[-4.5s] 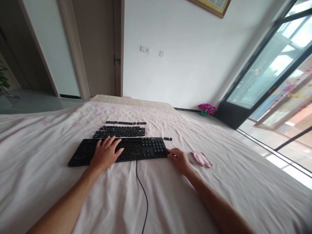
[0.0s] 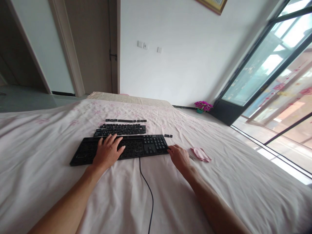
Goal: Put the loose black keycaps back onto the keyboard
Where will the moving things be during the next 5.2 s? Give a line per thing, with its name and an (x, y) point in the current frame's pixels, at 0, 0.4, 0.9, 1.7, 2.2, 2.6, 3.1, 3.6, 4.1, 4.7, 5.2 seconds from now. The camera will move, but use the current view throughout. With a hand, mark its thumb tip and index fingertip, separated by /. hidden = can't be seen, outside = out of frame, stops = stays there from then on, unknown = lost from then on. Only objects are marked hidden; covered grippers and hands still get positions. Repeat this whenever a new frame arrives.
right hand: (169, 149)/(168, 148) (169, 149)/(167, 148) (167, 150)/(168, 152) (169, 150)/(168, 152) (171, 151)/(168, 153) (173, 153)/(168, 153) (173, 155)/(168, 154) (176, 152)/(166, 148) (175, 141)/(172, 139) (167, 135)/(166, 138) (167, 136)/(166, 137)

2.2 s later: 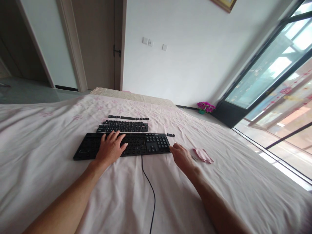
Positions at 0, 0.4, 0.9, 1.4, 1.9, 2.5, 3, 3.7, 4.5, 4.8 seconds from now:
right hand: (173, 151)/(171, 153) (176, 153)/(171, 152) (175, 154)/(171, 154) (178, 152)/(169, 147) (178, 141)/(175, 139) (170, 134)/(169, 137) (169, 136)/(168, 137) (175, 133)/(173, 132) (175, 138)/(173, 137) (175, 138)/(173, 137)

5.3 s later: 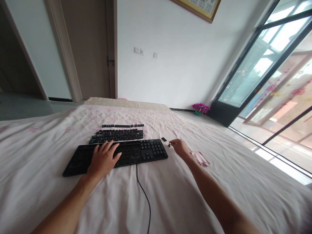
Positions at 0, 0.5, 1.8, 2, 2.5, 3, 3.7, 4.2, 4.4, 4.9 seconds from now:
small black keycap: (169, 145) (168, 146) (150, 146) (138, 150) (137, 153) (137, 153) (156, 146) (163, 153) stops
left hand: (119, 153)/(119, 145) (119, 153)/(119, 145) (125, 149)/(127, 144) (132, 150)/(136, 149) (135, 155)/(134, 152) (134, 154)/(134, 153) (127, 150)/(128, 148) (122, 153)/(122, 148) stops
right hand: (172, 144)/(170, 142) (171, 146)/(168, 144) (153, 146)/(151, 144) (140, 152)/(138, 149) (139, 153)/(135, 149) (139, 154)/(136, 152) (157, 147)/(154, 146) (164, 154)/(162, 154) (163, 154)/(162, 155) (164, 155)/(163, 157)

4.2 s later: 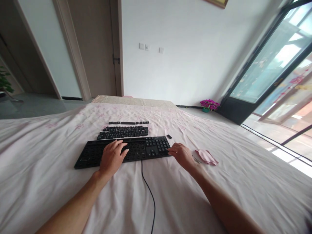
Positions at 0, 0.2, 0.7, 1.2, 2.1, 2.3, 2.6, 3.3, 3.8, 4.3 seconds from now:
right hand: (169, 152)/(167, 151) (168, 152)/(167, 152) (169, 152)/(168, 154) (169, 152)/(170, 156) (170, 152)/(167, 152) (170, 152)/(168, 154) (170, 152)/(170, 155) (174, 158)/(168, 157) (173, 136)/(174, 139) (171, 135)/(169, 135)

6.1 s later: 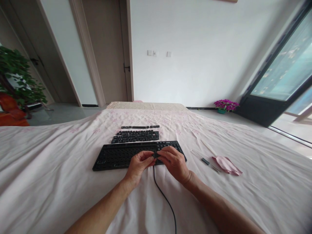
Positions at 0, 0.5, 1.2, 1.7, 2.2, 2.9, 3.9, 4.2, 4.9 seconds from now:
long black keycap: (156, 155) (156, 155) (159, 159) (177, 157) (175, 158) (176, 158) (177, 157) (176, 158) hidden
left hand: (154, 157)/(152, 154) (154, 157)/(152, 154) (157, 160)/(156, 157) (140, 154)/(142, 151) (140, 155)/(142, 152) (140, 155)/(142, 153) (140, 155)/(143, 153) (140, 155)/(143, 153) (100, 142)/(102, 137)
right hand: (161, 157)/(158, 153) (161, 157)/(157, 153) (163, 159)/(160, 158) (179, 158)/(176, 157) (178, 159)/(174, 158) (177, 158)/(175, 161) (188, 160)/(176, 157) (186, 164)/(175, 161) (185, 152)/(184, 145)

